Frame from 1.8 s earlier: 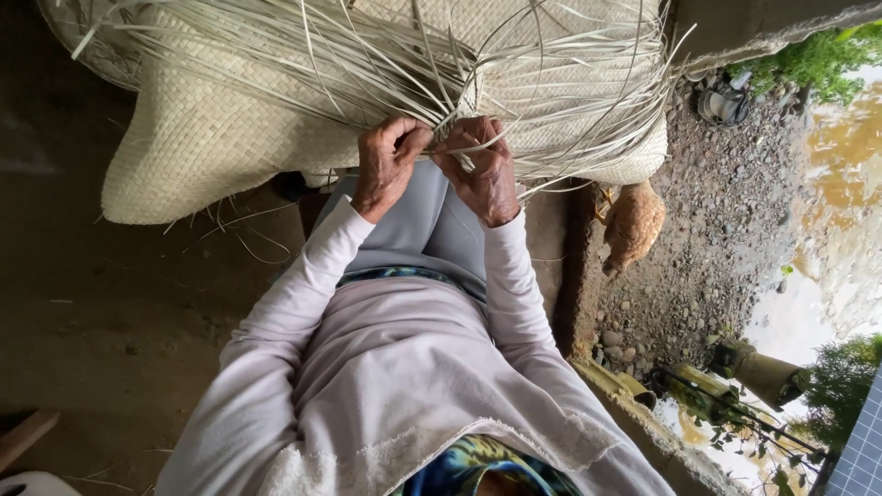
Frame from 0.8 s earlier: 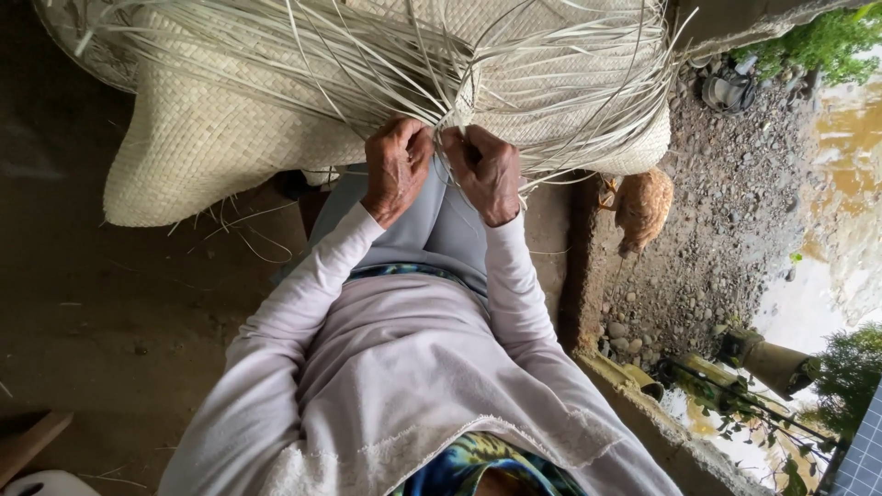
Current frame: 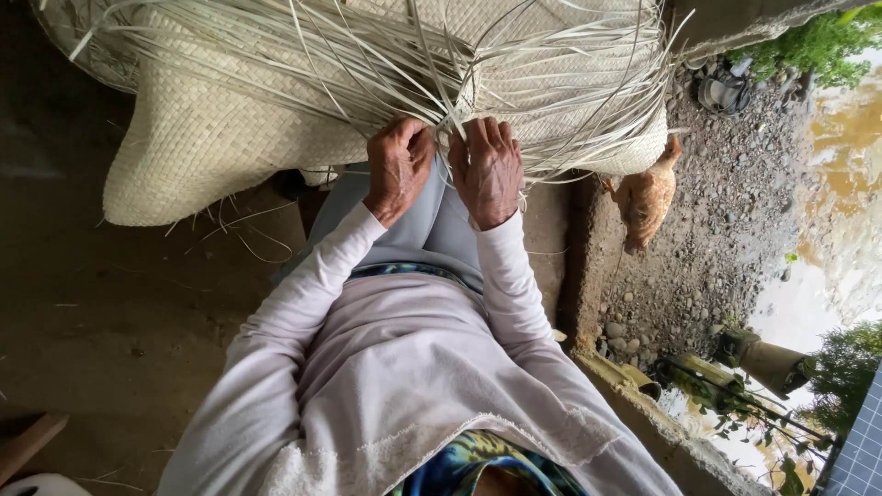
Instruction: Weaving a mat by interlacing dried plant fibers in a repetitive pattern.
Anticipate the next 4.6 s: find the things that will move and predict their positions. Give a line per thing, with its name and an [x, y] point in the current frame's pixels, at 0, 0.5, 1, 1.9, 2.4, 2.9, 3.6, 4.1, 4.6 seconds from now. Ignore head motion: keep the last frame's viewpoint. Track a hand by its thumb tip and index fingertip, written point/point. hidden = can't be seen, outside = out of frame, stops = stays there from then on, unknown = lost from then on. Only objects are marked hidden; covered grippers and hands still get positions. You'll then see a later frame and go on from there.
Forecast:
small woven piece with long loose straw fibers: [456, 112] [457, 103] [451, 106] [453, 96] [454, 99] [457, 101] [460, 89] [455, 84] [458, 70]
left hand: [432, 133]/[429, 139] [426, 132]/[423, 134] [426, 125]/[424, 127] [429, 124]/[425, 124] [429, 126]/[425, 135] [430, 127]/[426, 134] [437, 113]/[428, 127] [436, 117]/[430, 119] [437, 107]/[433, 108]
right hand: [457, 138]/[464, 141] [442, 141]/[450, 155] [434, 143]/[445, 155] [422, 125]/[427, 113] [428, 152]/[437, 148] [441, 152]/[450, 153] [434, 121]/[444, 108] [427, 109]/[432, 107] [446, 92]/[456, 89]

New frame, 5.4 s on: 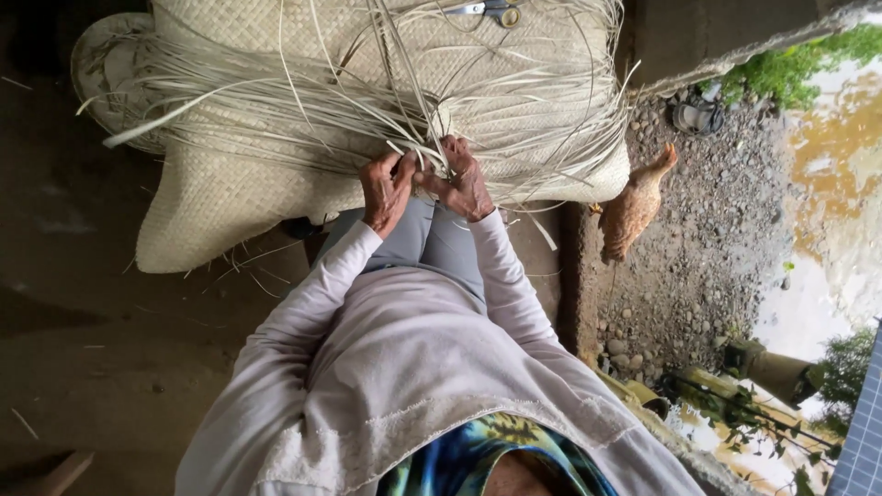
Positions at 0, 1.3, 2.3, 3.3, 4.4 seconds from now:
right hand: [414, 176]/[422, 170] [436, 165]/[455, 190] [422, 149]/[442, 154] [433, 177]/[456, 179] [405, 168]/[421, 156]

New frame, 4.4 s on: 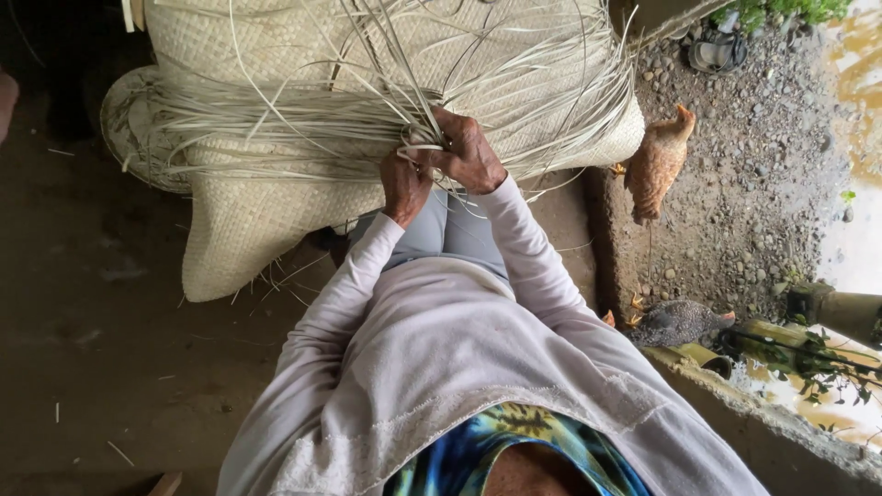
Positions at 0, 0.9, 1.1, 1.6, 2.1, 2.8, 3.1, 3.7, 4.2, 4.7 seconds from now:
small woven piece with long loose straw fibers: [426, 121] [442, 131] stops
right hand: [405, 159]/[418, 145] [440, 170]/[465, 167] [441, 166]/[468, 175] [434, 141]/[446, 149] [426, 140]/[449, 142] [446, 155]/[463, 169] [440, 163]/[448, 172] [418, 155]/[421, 146] [428, 147]/[439, 138] [432, 152]/[445, 146]

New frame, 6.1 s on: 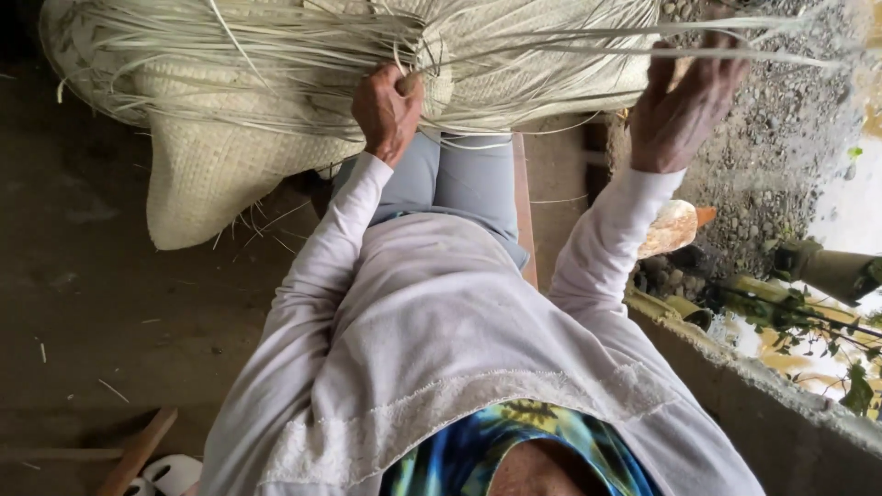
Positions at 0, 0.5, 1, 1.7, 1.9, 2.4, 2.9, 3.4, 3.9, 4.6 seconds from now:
small woven piece with long loose straw fibers: [431, 79] [433, 72] [428, 67] [424, 69] [424, 69] [424, 71] [424, 71] [430, 68] [422, 65] [417, 58]
left hand: [411, 76]/[405, 94] [393, 30]/[391, 36] outside [398, 91]/[392, 91] [393, 87]/[385, 88] [385, 110]/[389, 107] [400, 99]/[393, 93] [412, 86]/[405, 90] [412, 68]/[408, 75] [376, 93]/[379, 55]
right hand: [653, 40]/[689, 20] [451, 133]/[452, 98] [454, 133]/[446, 98] [447, 136]/[439, 95] [447, 136]/[439, 95] [446, 139]/[438, 95] [447, 139]/[439, 95] [438, 145]/[440, 99] [430, 90]/[419, 63] [366, 117]/[360, 113]

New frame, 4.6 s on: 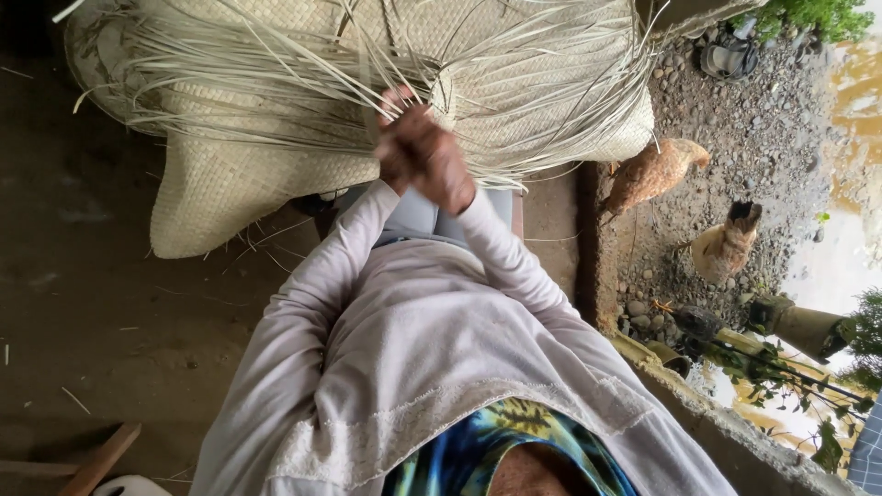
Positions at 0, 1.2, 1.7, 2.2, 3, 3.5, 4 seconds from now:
small woven piece with long loose straw fibers: [436, 101] [431, 123] stops
left hand: [394, 127]/[399, 94] [400, 142]/[397, 145] stops
right hand: [385, 149]/[381, 146] [442, 137]/[440, 128] [412, 129]/[395, 132] [830, 46]/[852, 9] [406, 134]/[402, 134] [473, 94]/[466, 81] [480, 110]/[474, 96]

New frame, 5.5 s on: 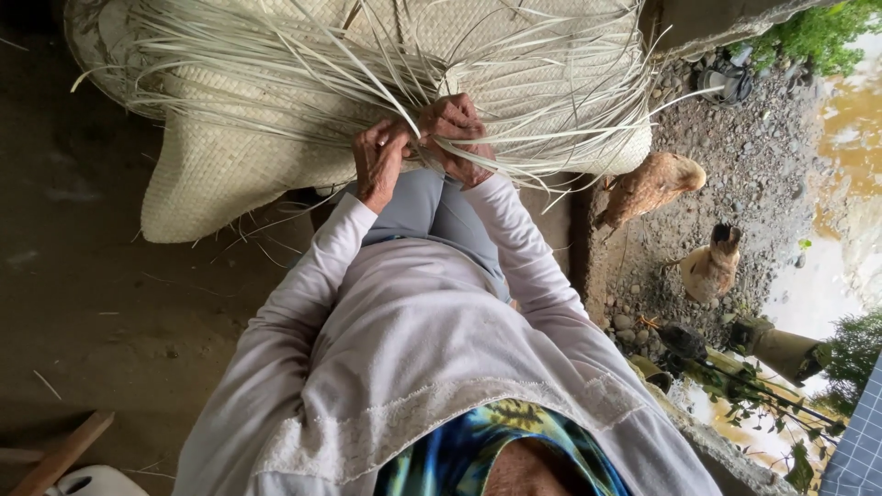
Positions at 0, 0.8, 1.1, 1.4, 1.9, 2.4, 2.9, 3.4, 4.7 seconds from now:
left hand: [406, 133]/[413, 133] [414, 129]/[405, 144] [413, 135]/[403, 153] [419, 135]/[412, 136] [418, 129]/[419, 137] [432, 125]/[423, 141] [435, 132]/[428, 141] [424, 122]/[426, 131] [432, 124]/[427, 125]
right hand: [452, 101]/[473, 127] [413, 116]/[414, 115] [430, 126]/[436, 133] [418, 119]/[422, 115] [425, 138]/[434, 128] [422, 124]/[432, 119] [431, 105]/[432, 103] [443, 129]/[438, 130] [446, 111]/[450, 116]

